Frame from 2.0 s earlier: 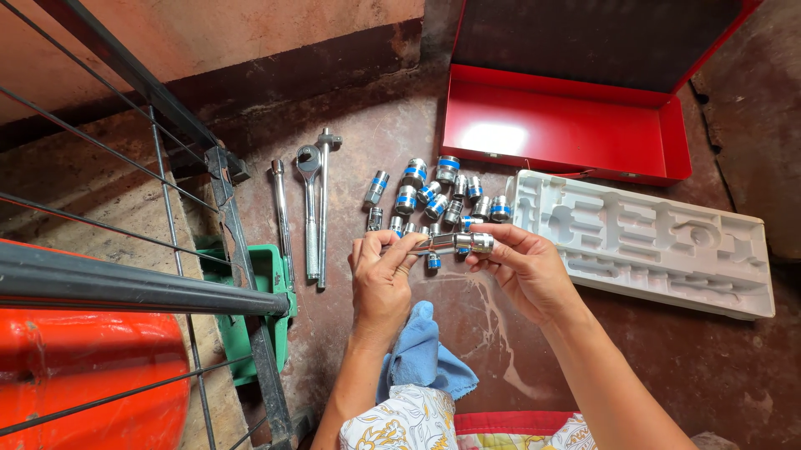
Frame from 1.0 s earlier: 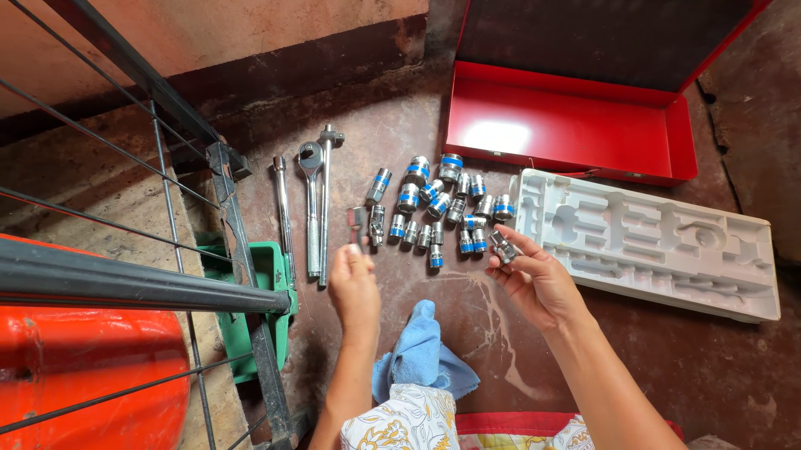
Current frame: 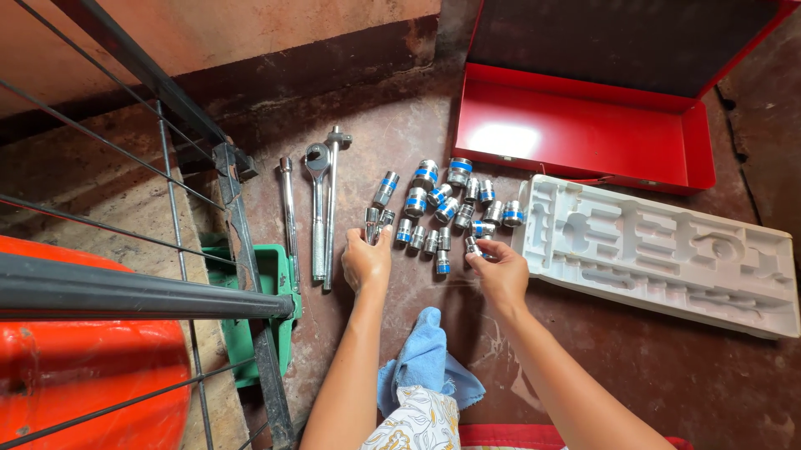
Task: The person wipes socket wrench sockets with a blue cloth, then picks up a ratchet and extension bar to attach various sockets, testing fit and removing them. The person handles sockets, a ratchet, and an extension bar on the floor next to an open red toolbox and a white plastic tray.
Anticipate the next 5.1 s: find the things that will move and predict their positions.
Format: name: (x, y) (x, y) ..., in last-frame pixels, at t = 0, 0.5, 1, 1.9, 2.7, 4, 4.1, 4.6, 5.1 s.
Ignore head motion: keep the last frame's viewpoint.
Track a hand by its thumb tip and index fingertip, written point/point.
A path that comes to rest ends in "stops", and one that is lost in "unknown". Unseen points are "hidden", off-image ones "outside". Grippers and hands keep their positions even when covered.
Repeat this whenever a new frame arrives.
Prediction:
small blue-banded socket: (473, 246) (459, 254) (468, 255) hidden (486, 247) stops
sliding T-handle bar: (332, 209) (332, 209) (328, 201) (380, 251) (469, 286) (393, 297) (389, 295) (389, 284) (393, 282)
blue cloth: (428, 365) (428, 365) (428, 365) (428, 365) (431, 376) (445, 346) stops
left hand: (388, 230)/(368, 240) (368, 235)/(360, 233) (344, 216)/(337, 214) (372, 232)/(391, 251) (434, 357)/(430, 324) (392, 255)/(405, 254) (387, 256)/(399, 254) (389, 255)/(400, 252) (397, 254)/(407, 251)
right hand: (469, 255)/(477, 242) (449, 259)/(456, 246) (459, 253)/(461, 250) (471, 255)/(464, 255) (486, 291)/(468, 322) (494, 239)/(490, 254) (495, 246)/(489, 236) (465, 229)/(474, 201) (456, 231)/(458, 201)

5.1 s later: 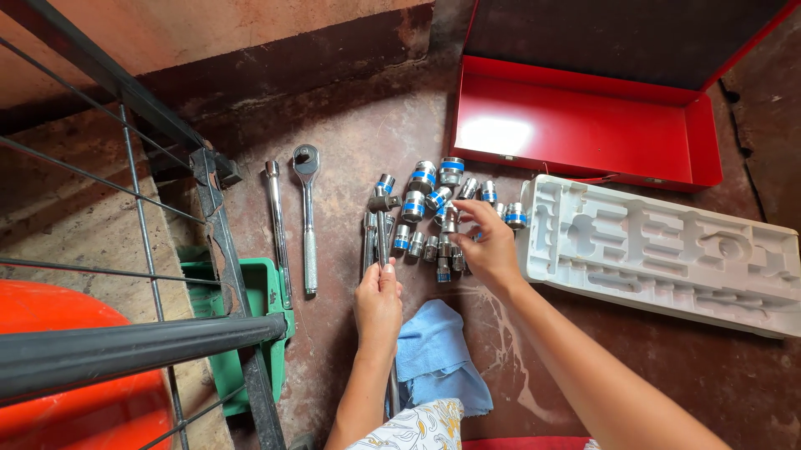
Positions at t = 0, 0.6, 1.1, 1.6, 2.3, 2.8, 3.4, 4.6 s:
sliding T-handle bar: (387, 300) (409, 305) (423, 314) (427, 319) (427, 320) (427, 321) (430, 321) (418, 337)
plain chrome socket: (451, 219) (466, 232) (483, 235) (488, 233) (480, 234) (481, 237) (484, 238) (512, 229)
left hand: (389, 266)/(400, 262) (419, 294)/(417, 281) (440, 306)/(428, 280) (442, 305)/(434, 282) (442, 306)/(439, 290) (442, 306)/(439, 290) (446, 305)/(445, 298) (446, 318)/(435, 294)
right hand: (453, 239)/(454, 207) (484, 237)/(468, 220) (486, 247)/(485, 224) (490, 248)/(500, 218) (492, 223)/(484, 249) (494, 215)/(475, 259) (507, 222)/(484, 228) (516, 245)/(515, 205)

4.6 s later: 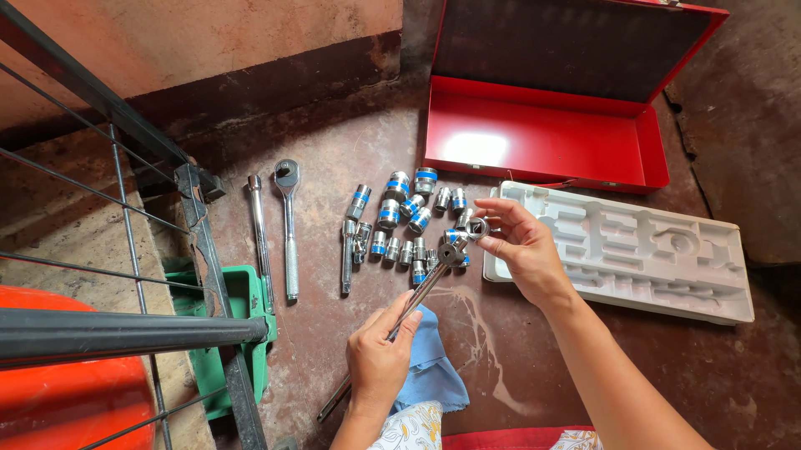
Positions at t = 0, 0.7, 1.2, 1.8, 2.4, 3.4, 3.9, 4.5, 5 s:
sliding T-handle bar: (392, 333) (400, 327) (398, 322) (344, 314) (329, 275) (356, 219) (391, 311) (400, 339) (388, 339)
plain chrome socket: (477, 228) (487, 231) (478, 224) (477, 248) (441, 228) (431, 243) (425, 252) stops
deep blue-banded socket: (359, 201) (359, 201) (359, 201) (359, 201) (359, 201) (373, 191) (454, 247) (467, 264) (477, 261)
left hand: (417, 313)/(407, 291) (418, 316)/(413, 296) (417, 311)/(415, 303) (355, 284)/(351, 277) (340, 247)/(327, 244) (379, 207)/(368, 211) (397, 297)/(406, 312) (409, 329)/(409, 338) (398, 326)/(394, 321)
right hand: (480, 242)/(477, 205) (484, 250)/(471, 220) (493, 222)/(480, 214) (483, 246)/(480, 235) (438, 238)/(445, 222) (424, 223)/(424, 213) (475, 240)/(465, 236) (484, 262)/(471, 251) (492, 258)/(499, 238)

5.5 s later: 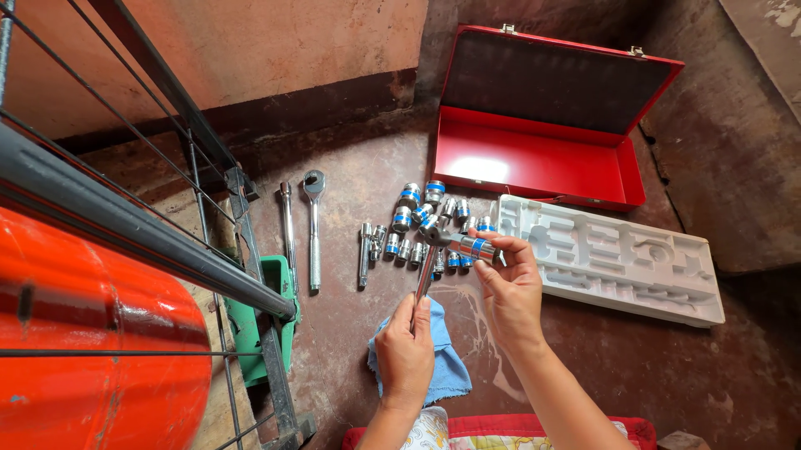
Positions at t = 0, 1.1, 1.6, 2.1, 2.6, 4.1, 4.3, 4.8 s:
sliding T-handle bar: (414, 312) (406, 339) (412, 344) (425, 335) (423, 322) (427, 329) stops
deep blue-banded socket: (473, 247) (508, 245) (501, 268) (489, 242) (481, 258) (497, 256) (494, 259) (488, 264)
left hand: (424, 299)/(421, 312) (431, 317)/(427, 315) (438, 328)/(431, 332) (445, 325)/(443, 336) (436, 308)/(444, 311) (429, 305)/(450, 319) (433, 308)/(453, 321) (440, 313)/(441, 326)
right hand: (480, 263)/(496, 243) (501, 263)/(504, 216) (508, 291)/(473, 257) (495, 254)/(485, 217) (496, 255)/(496, 247) (512, 252)/(492, 249) (508, 256)/(493, 251) (500, 268)/(493, 253)

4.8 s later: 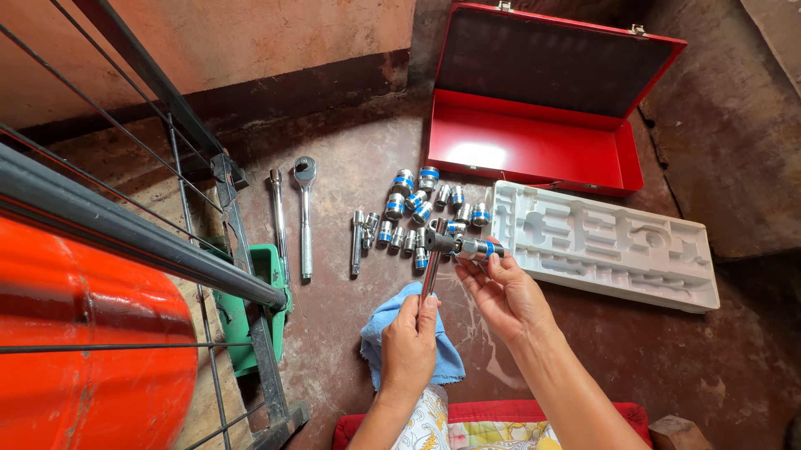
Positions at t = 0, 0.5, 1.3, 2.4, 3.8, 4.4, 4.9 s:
sliding T-handle bar: (419, 315) (413, 313) (377, 314) (374, 290) (435, 293) (433, 296) (439, 313)
deep blue-banded socket: (479, 250) (480, 254) (442, 270) (445, 262) stops
large blue-banded socket: (428, 179) (428, 179) (428, 179) (430, 173) (488, 234) (492, 244) (483, 237)
left hand: (430, 300)/(432, 313) (415, 293)/(433, 305) (373, 281)/(391, 292) (373, 263)/(391, 274) (448, 285)/(451, 292) (436, 278)/(457, 300) (436, 283)/(452, 285)
right hand: (492, 254)/(485, 239) (493, 258)/(487, 243) (452, 265)/(450, 272) (432, 183)/(439, 169) (490, 247)/(489, 219) (504, 260)/(502, 223) (484, 255)/(489, 218)

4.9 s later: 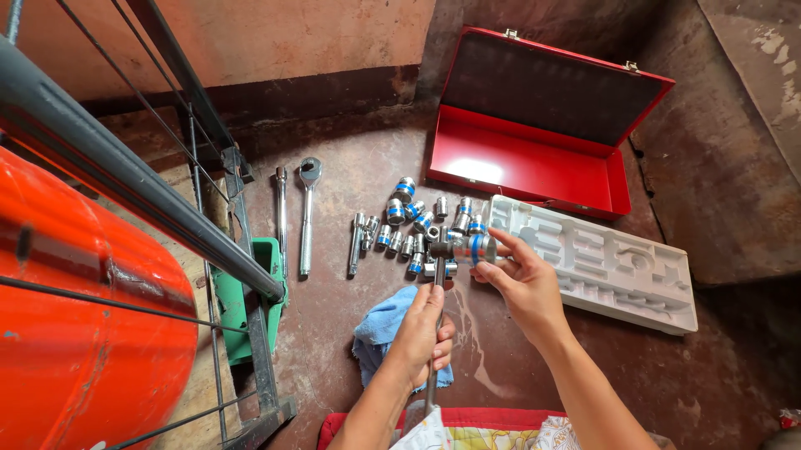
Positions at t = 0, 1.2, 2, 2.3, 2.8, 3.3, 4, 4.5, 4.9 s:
sliding T-handle bar: (436, 319) (417, 314) (299, 293) (295, 284) (354, 272) (400, 296) (387, 306) (387, 316) (379, 324)
blue cloth: (390, 337) (390, 337) (391, 351) (397, 382) (409, 378) stops
large blue-banded socket: (482, 249) (332, 261) (286, 254) (316, 254) (371, 254) (431, 258) (485, 233) (493, 250) (505, 242)
left hand: (435, 290)/(449, 294) (434, 272)/(445, 277) (305, 273)/(292, 245) (303, 259)/(293, 245) (369, 252)/(359, 240) (415, 250)/(414, 245) (411, 288)/(413, 282) (422, 297)/(422, 284) (422, 295)/(422, 286)
right hand: (483, 266)/(489, 231) (455, 246)/(461, 217) (400, 335)/(394, 320) (404, 339)/(402, 335) (425, 271)/(410, 264) (441, 266)/(435, 249) (503, 221)/(484, 213) (500, 254)/(486, 232) (522, 219)/(504, 224)

